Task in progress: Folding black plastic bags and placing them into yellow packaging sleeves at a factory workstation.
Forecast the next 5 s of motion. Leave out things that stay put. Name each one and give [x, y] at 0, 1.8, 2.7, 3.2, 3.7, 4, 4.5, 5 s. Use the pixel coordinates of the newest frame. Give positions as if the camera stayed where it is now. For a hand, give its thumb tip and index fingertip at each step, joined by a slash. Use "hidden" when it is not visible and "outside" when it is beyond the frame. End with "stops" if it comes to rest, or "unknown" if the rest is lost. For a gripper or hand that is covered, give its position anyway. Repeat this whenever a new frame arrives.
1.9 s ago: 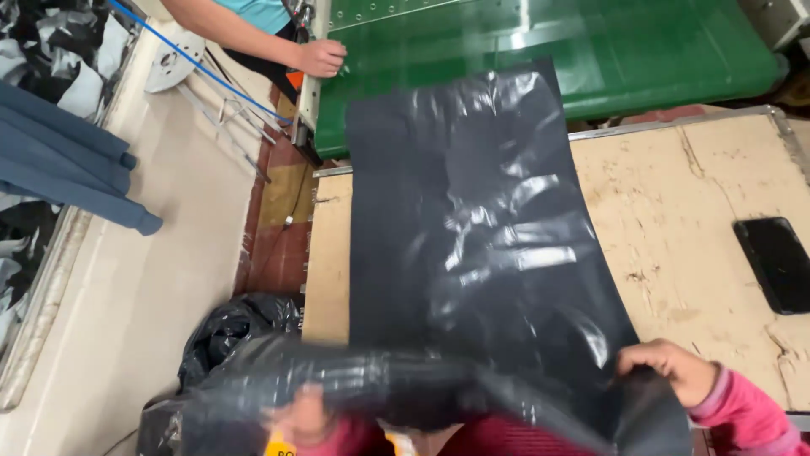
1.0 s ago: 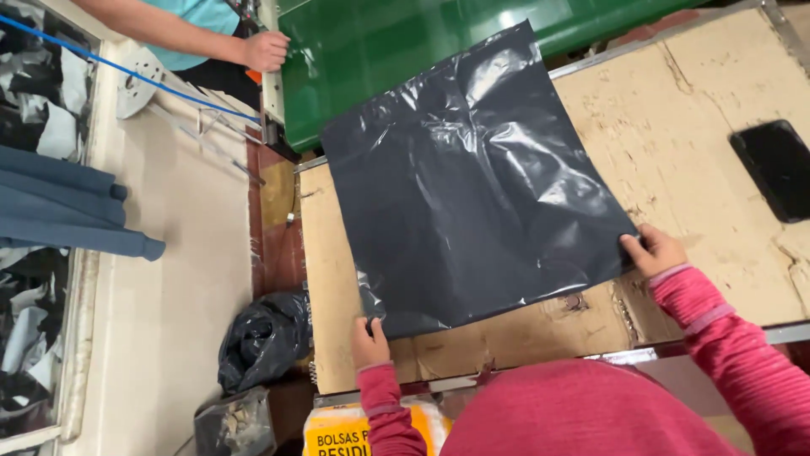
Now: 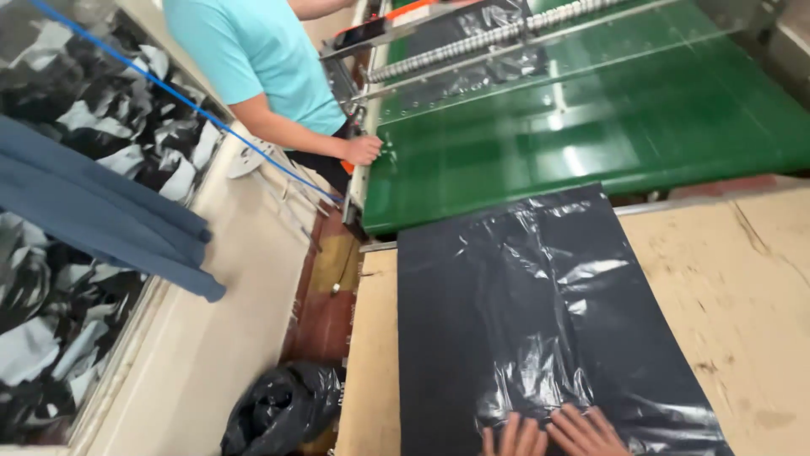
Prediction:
black plastic bags: [532, 336] [536, 332] [553, 343] [548, 345] [547, 364] [547, 357] [541, 368] [556, 410]
left hand: [514, 428]/[516, 422] [377, 274]/[393, 278] [426, 283]/[422, 272] [384, 363]/[383, 362] [519, 414]/[516, 385] [506, 377]/[481, 347] [471, 410]/[451, 367] outside
right hand: [568, 445]/[554, 417] [617, 259]/[611, 263] [594, 252]/[600, 236] [664, 340]/[675, 331] [550, 416]/[543, 378] [585, 350]/[599, 314] [594, 340]/[611, 306] outside

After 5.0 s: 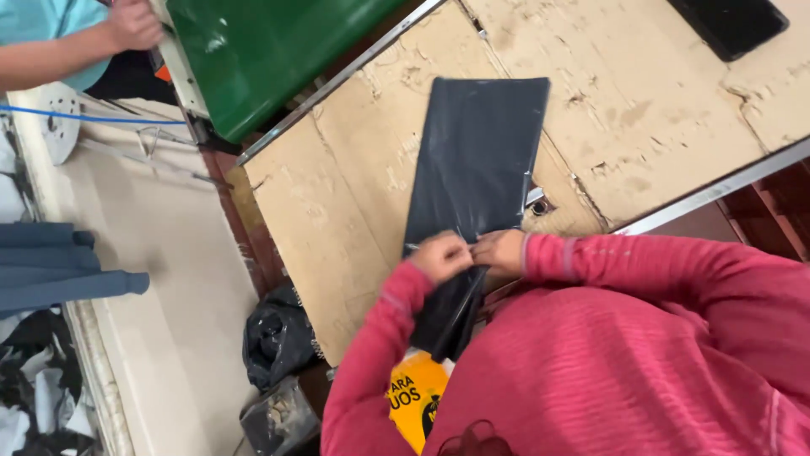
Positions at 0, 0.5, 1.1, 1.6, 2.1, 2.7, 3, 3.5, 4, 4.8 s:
black plastic bags: [471, 196] [489, 162] [500, 145] [457, 193] [476, 202] [487, 207] [499, 220] [575, 202] [565, 211] [488, 202]
yellow packaging sleeve: [415, 399] [415, 399] [415, 399] [415, 399] [406, 424] [357, 442] [308, 330] [373, 190] [373, 194] [353, 186]
left hand: [471, 257]/[464, 253] [434, 204]/[433, 215] [451, 133]/[432, 135] [425, 341]/[417, 344] [459, 399]/[460, 402] [361, 453]/[360, 445] [348, 265]/[347, 263] [441, 194]/[437, 198] [439, 208]/[435, 213] [409, 258]/[403, 255]
right hand: [476, 272]/[470, 261] [528, 211]/[529, 208] [544, 128]/[553, 102] [468, 163]/[458, 141] [494, 171]/[486, 167] [509, 185]/[508, 176] [534, 196]/[532, 187] [636, 181]/[627, 176] [614, 187]/[602, 180] [525, 206]/[532, 199]

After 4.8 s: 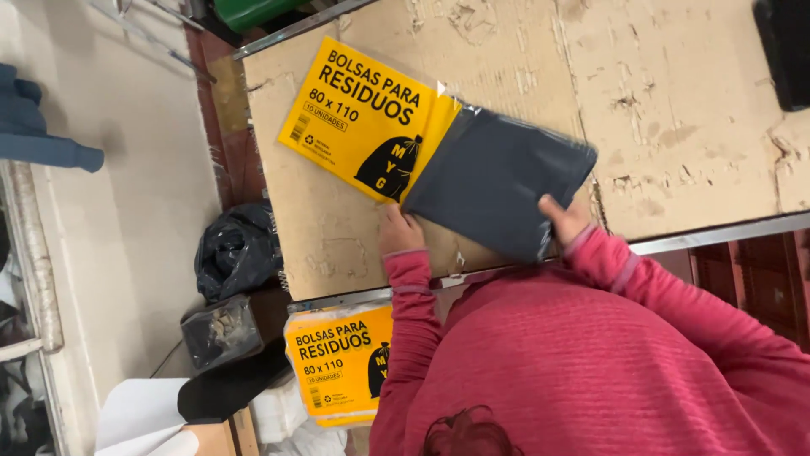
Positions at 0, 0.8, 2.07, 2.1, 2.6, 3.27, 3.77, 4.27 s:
black plastic bags: [500, 181] [482, 218] hidden hidden hidden hidden hidden hidden
yellow packaging sleeve: [367, 123] [392, 126] [538, 142] [558, 152] outside outside hidden hidden
left hand: [402, 214]/[397, 209] [405, 237]/[401, 215] [536, 248]/[542, 241] [531, 248]/[536, 242] [563, 227]/[567, 229] [533, 218]/[536, 214] [499, 213]/[503, 213] [458, 185]/[460, 181]
right hand: [536, 196]/[543, 192] [490, 139]/[501, 144] [552, 181]/[547, 206] [573, 186]/[561, 197] outside outside unknown

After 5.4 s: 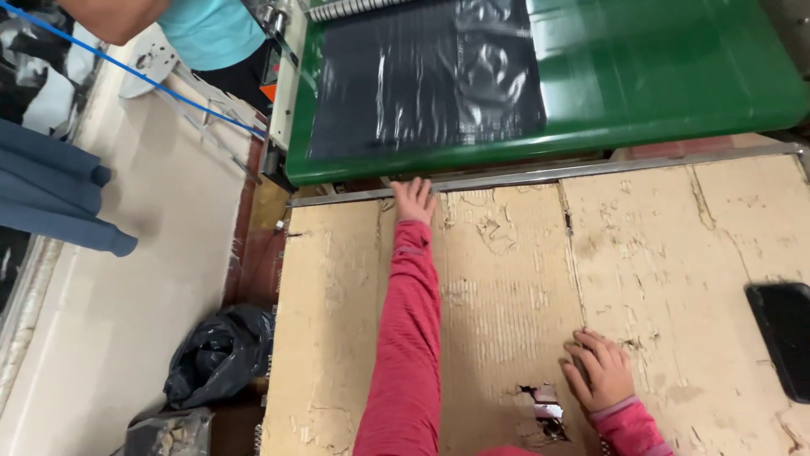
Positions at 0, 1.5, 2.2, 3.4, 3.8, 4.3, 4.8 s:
black plastic bags: [428, 76] [449, 288] [453, 335] [466, 302] [458, 337] [463, 333] [448, 326]
left hand: [389, 184]/[407, 178] [326, 315]/[308, 304] [336, 452]/outside [327, 238]/[375, 236] [341, 269]/[339, 271] [366, 271]/[353, 247] [323, 276]/[319, 269]
right hand: [565, 364]/[567, 345] [600, 282]/[606, 280] [629, 436]/[645, 442] [581, 216]/[591, 205] [616, 270]/[586, 257] [560, 250]/[558, 218] [623, 231]/[616, 232]

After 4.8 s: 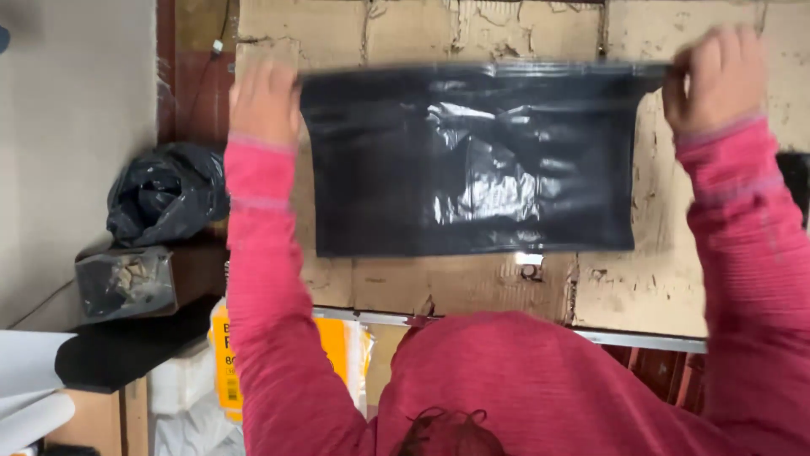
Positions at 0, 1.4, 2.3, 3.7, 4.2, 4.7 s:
black plastic bags: [475, 158] [495, 193] [504, 229] [510, 198] [513, 210] [516, 221]
yellow packaging sleeve: [297, 361] [297, 361] [297, 361] [297, 361] [270, 375] [223, 396]
left hand: [295, 90]/[290, 79] [443, 186]/[414, 138] [461, 187]/[462, 221] [386, 340]/[386, 334] [337, 374]/[330, 369] [230, 399]/[227, 399]
right hand: [692, 63]/[686, 62] [513, 175]/[550, 128] [495, 292]/[490, 278] [564, 191]/[557, 173] unknown

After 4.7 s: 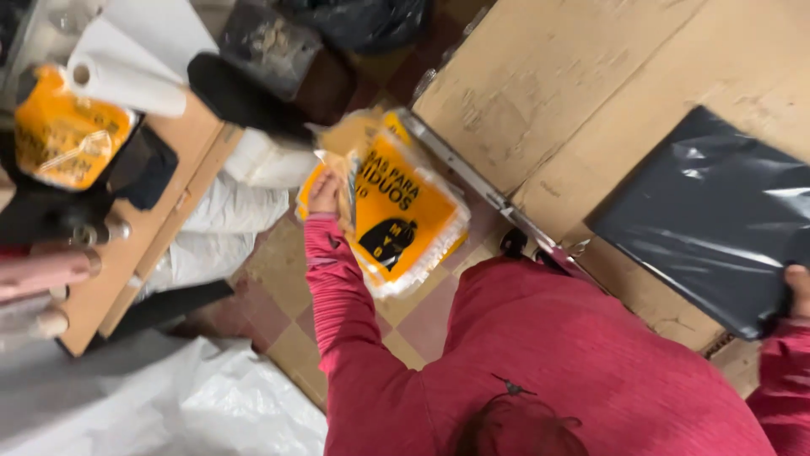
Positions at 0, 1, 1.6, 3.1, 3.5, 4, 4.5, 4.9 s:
black plastic bags: [715, 222] [706, 283] [734, 213] [713, 267] hidden hidden hidden hidden
yellow packaging sleeve: [344, 165] [652, 48] [648, 28] [758, 162] [767, 190] [771, 245] outside outside
left hand: [343, 174]/[340, 172] [694, 131]/[703, 115] [628, 139]/[646, 107] [657, 207]/[694, 205] [673, 246]/[691, 253] [755, 358]/[775, 368] outside outside
right hand: [788, 263]/[780, 256] [778, 328]/[777, 319] [763, 264]/[773, 266] [798, 292]/[775, 290] [712, 298]/[691, 289] outside/[779, 297] outside outside

